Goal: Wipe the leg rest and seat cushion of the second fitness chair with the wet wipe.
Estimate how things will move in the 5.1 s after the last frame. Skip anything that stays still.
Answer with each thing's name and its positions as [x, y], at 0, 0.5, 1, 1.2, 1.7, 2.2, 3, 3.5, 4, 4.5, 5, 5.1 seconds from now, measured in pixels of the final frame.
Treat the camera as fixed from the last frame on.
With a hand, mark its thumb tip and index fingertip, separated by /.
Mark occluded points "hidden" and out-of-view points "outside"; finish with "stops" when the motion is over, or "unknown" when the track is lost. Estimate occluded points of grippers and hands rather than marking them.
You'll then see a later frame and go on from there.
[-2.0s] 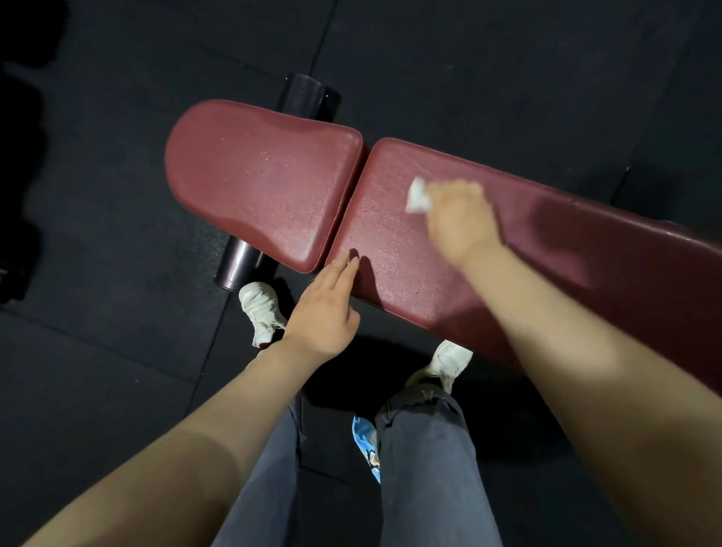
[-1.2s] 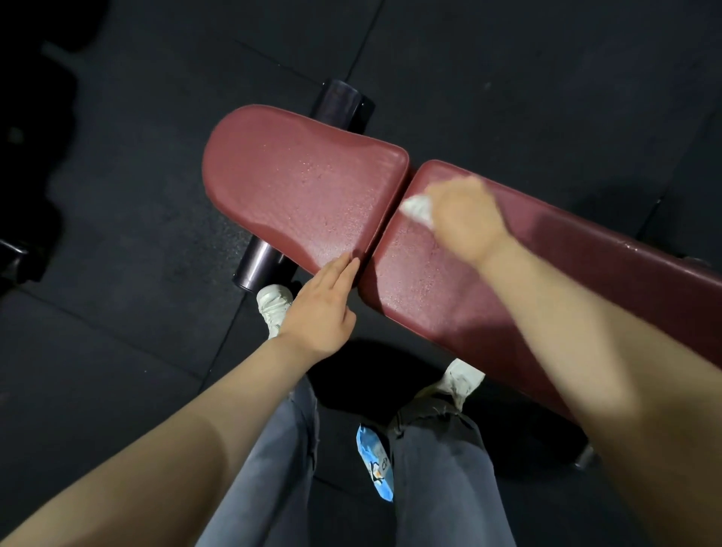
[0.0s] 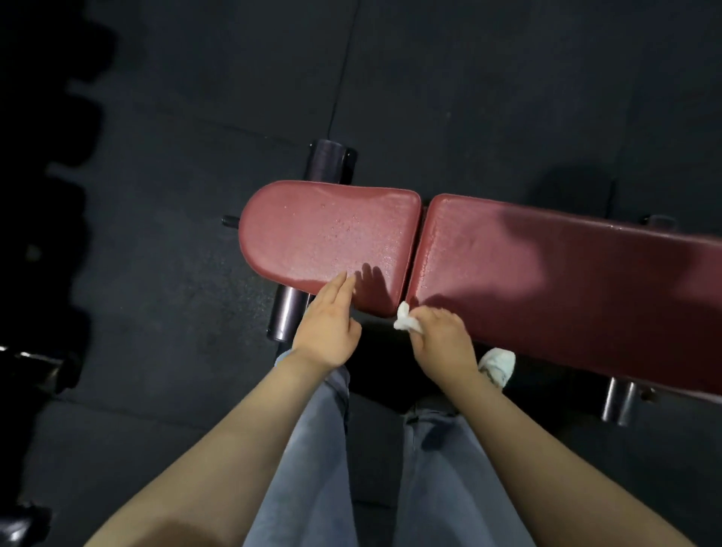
crumpled white wet wipe: [406, 319] [393, 324] [386, 403] [391, 399] [365, 362] [361, 258] [251, 198] [302, 189] [393, 230] [352, 234] [280, 237] [339, 257]
left hand: [349, 318]/[348, 271] [374, 313]/[381, 313] [382, 387]/[385, 381] [389, 398]/[387, 391] [350, 348]/[356, 345] [272, 273]/[277, 268] [241, 258]/[243, 229] [239, 263]/[240, 235] [250, 267]/[245, 234] [238, 287]/[240, 244] [228, 286]/[234, 251] [231, 287]/[239, 247]
right hand: [415, 329]/[415, 329] [401, 320]/[397, 312] [399, 389]/[391, 390] [406, 390]/[395, 388] [382, 367]/[375, 356] [375, 259]/[375, 258] [265, 214]/[250, 193] [285, 211]/[287, 195] [395, 262]/[395, 237] [362, 263]/[349, 241] [277, 257]/[268, 243] [343, 281]/[335, 263]

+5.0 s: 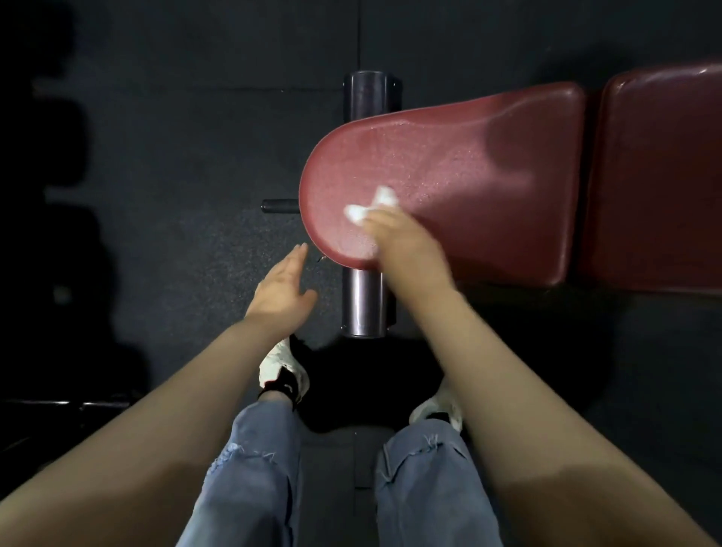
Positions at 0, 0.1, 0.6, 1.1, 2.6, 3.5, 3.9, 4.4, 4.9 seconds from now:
crumpled white wet wipe: [371, 206] [472, 214] [338, 219] [327, 234] [534, 261] [516, 221] [481, 201] [466, 128] [434, 120]
left hand: [308, 291]/[301, 241] [314, 292]/[309, 234] [294, 295]/[289, 243] [307, 294]/[299, 243] [429, 288]/[435, 224] [420, 262]/[429, 201] [411, 273]/[420, 215] [380, 284]/[390, 229] [361, 295]/[363, 239]
right hand: [374, 237]/[353, 220] [487, 250]/[464, 226] [356, 245]/[333, 229] [335, 265]/[321, 249] [535, 293]/[534, 271] [526, 232]/[522, 234] [496, 208]/[493, 207] [480, 134]/[480, 143] [444, 129]/[447, 129]

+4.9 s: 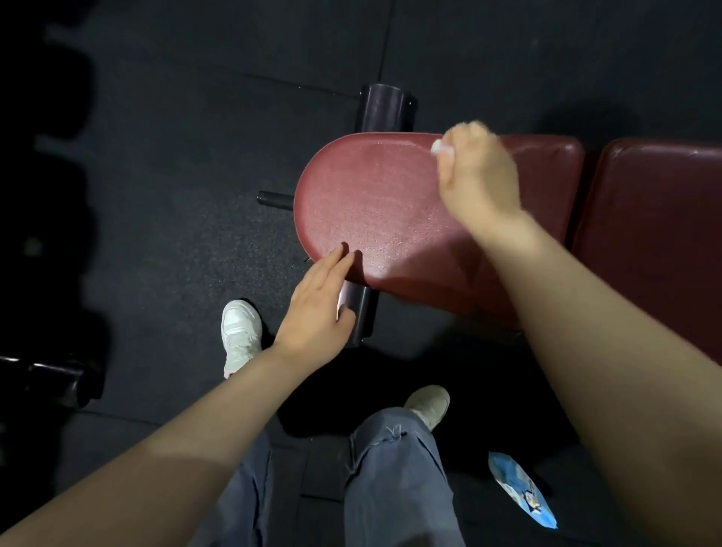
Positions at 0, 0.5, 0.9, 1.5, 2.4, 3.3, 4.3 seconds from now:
crumpled white wet wipe: [439, 148] [394, 149] [367, 139] [340, 134] hidden [386, 156] hidden
left hand: [338, 305]/[350, 249] [312, 289]/[313, 235] [302, 287]/[298, 236] [291, 287]/[284, 238] [266, 285]/[257, 237] [266, 289]/[262, 234] unknown
right hand: [447, 158]/[450, 159] [407, 164]/[404, 163] [367, 142]/[380, 147] [340, 134]/[350, 133] [305, 262]/[291, 261] [394, 155]/[396, 136] unknown

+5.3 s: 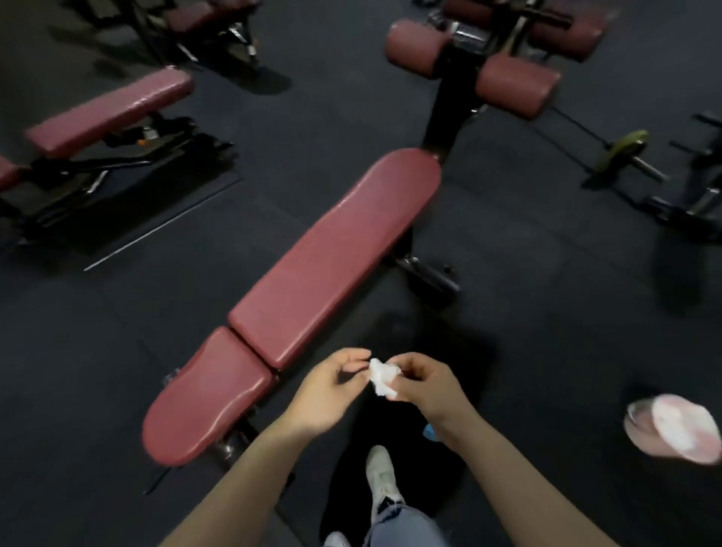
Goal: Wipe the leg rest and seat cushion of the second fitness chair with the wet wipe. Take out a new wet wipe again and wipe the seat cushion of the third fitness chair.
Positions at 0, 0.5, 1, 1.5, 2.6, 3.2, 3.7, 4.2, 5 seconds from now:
crumpled white wet wipe: [384, 377] [570, 484] outside outside outside hidden hidden hidden hidden
blue wet wipe pack: [430, 432] [430, 432] [430, 432] [430, 432] [430, 432] [430, 432] [430, 432] [448, 430] [459, 412]
left hand: [368, 374]/[372, 357] [562, 465]/[582, 475] outside outside outside [603, 390]/[582, 374] [492, 431]/[480, 421] [464, 447]/[456, 441] [484, 405]/[470, 409]
right hand: [382, 380]/[383, 375] [564, 483]/[564, 467] outside outside outside [702, 356]/[681, 339] [528, 398]/[514, 392] [471, 423]/[462, 417] [492, 402]/[489, 402]

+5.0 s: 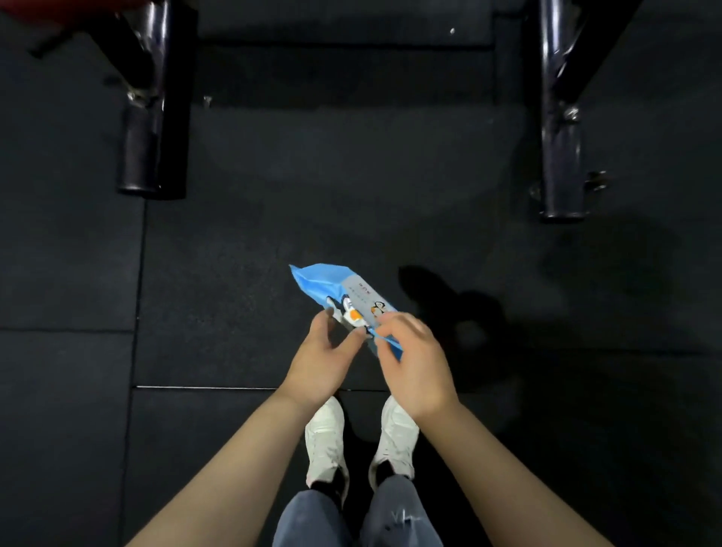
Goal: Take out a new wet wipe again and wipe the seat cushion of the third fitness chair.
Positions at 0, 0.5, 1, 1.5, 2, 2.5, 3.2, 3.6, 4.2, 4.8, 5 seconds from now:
blue wet wipe pack: [347, 305] [602, 365] hidden hidden hidden hidden hidden hidden hidden hidden hidden
left hand: [362, 326]/[346, 311] [452, 396]/[505, 390] unknown

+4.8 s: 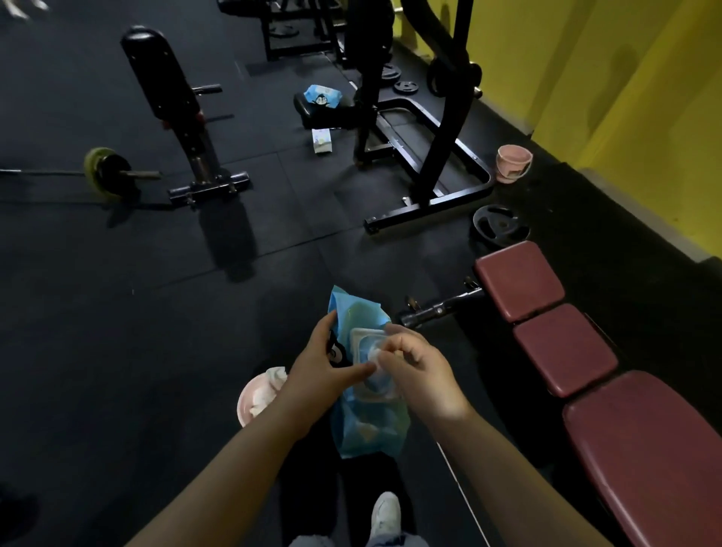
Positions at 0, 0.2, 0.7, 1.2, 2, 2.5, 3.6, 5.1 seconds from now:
blue wet wipe pack: [368, 374] [372, 364] [355, 341] [357, 345] [319, 359] [334, 352] [357, 339] [359, 361]
fresh white wet wipe: [377, 359] [385, 345] [376, 322] [370, 319] [394, 305] [409, 368] [412, 370] [412, 384]
left hand: [380, 366]/[346, 308] [376, 351]/[345, 303] [353, 328]/[326, 288] [364, 330]/[325, 297] [319, 349]/[286, 319] [335, 340]/[311, 304] [349, 340]/[344, 332] [344, 344]/[337, 342]
right hand: [376, 352]/[375, 362] [390, 335]/[391, 340] [401, 302]/[400, 309] [380, 316]/[380, 320] [444, 265]/[444, 262] [381, 325]/[382, 341] [384, 316]/[376, 318] [376, 334]/[365, 339]

